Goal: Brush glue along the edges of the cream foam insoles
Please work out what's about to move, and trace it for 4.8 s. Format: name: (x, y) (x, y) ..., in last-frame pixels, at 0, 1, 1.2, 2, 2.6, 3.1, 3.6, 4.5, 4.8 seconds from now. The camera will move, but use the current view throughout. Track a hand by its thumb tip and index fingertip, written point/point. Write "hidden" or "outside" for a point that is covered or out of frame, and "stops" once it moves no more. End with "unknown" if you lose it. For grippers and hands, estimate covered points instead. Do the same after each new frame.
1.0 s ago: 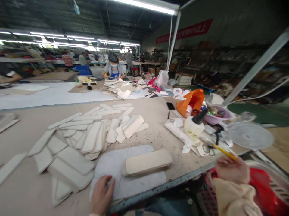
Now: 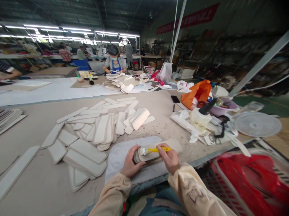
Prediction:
yellow glue brush: (154, 150) (190, 146) (173, 150) (188, 149) (200, 147) (200, 149) (203, 128) (199, 131) (200, 131)
cream foam insole: (141, 119) (141, 119) (141, 119) (141, 119) (141, 119) (141, 119) (141, 119) (144, 119) (147, 119)
left hand: (144, 162)/(137, 145) (143, 161)/(137, 145) (143, 161)/(137, 145) (143, 160)/(137, 145) (142, 160)/(138, 146) (143, 161)/(138, 146) (136, 130)/(134, 128) (134, 124)/(134, 125) (136, 123)/(136, 124)
right hand: (160, 147)/(157, 149) (195, 144)/(192, 145) (180, 147)/(177, 148) (191, 146)/(189, 148) (206, 145)/(202, 146) (204, 148)/(201, 146) (214, 130)/(208, 131) (210, 134)/(207, 133) (209, 134)/(207, 133)

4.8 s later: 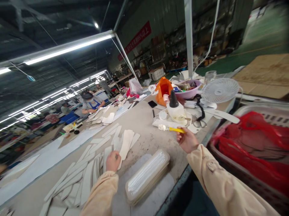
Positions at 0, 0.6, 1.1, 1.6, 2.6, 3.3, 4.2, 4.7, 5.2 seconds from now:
yellow glue brush: (173, 129) (173, 131) (165, 140) (165, 140) (163, 146) (162, 145) (154, 153) (157, 154) (164, 145)
cream foam insole: (126, 144) (146, 153) (146, 169) (145, 169) (148, 173) (148, 171) (143, 176) (143, 175) (139, 169)
beige oblong backing board: (147, 173) (147, 173) (147, 173) (147, 173) (147, 173) (147, 173) (147, 173) (147, 173) (140, 171)
left hand: (117, 155)/(118, 156) (124, 163)/(124, 159) (129, 175)/(129, 174) (129, 178)/(129, 176) (120, 189)/(122, 186) (131, 201)/(133, 193) (131, 187)/(127, 181) (131, 186)/(126, 182) (120, 179)/(118, 176)
right hand: (182, 128)/(179, 128) (175, 132)/(175, 134) (162, 148)/(167, 144) (161, 148)/(166, 145) (161, 156)/(162, 151) (162, 155)/(163, 150) (154, 164)/(154, 164) (155, 169)/(155, 165) (161, 156)/(163, 152)

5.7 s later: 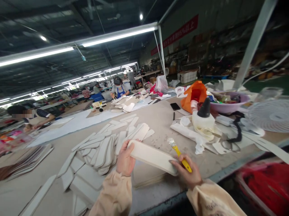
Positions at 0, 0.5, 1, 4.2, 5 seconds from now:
yellow glue brush: (179, 155) (179, 155) (178, 154) hidden (146, 171)
cream foam insole: (153, 157) (153, 158) (149, 156) outside outside
beige oblong backing board: (153, 158) (152, 160) (149, 158) outside outside
left hand: (134, 143)/(133, 140) (137, 147)/(135, 145) (135, 146)/(133, 142) (62, 213)/(56, 208) (139, 184)/(133, 166)

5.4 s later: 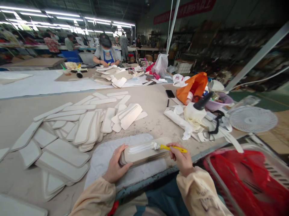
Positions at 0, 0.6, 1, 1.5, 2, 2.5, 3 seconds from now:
yellow glue brush: (168, 148) (159, 153) (151, 155) (185, 149) (167, 151) (175, 140) (190, 140)
left hand: (130, 162)/(125, 145) (130, 163)/(124, 144) (131, 163)/(124, 144) (130, 162)/(125, 144) (130, 162)/(124, 145) (125, 161)/(123, 146) (124, 126)/(121, 126)
right hand: (171, 146)/(167, 146) (163, 152)/(160, 151) (153, 155)/(150, 155) (186, 148)/(182, 148) (166, 155)/(162, 151) (179, 144)/(175, 142) (194, 142)/(191, 139)

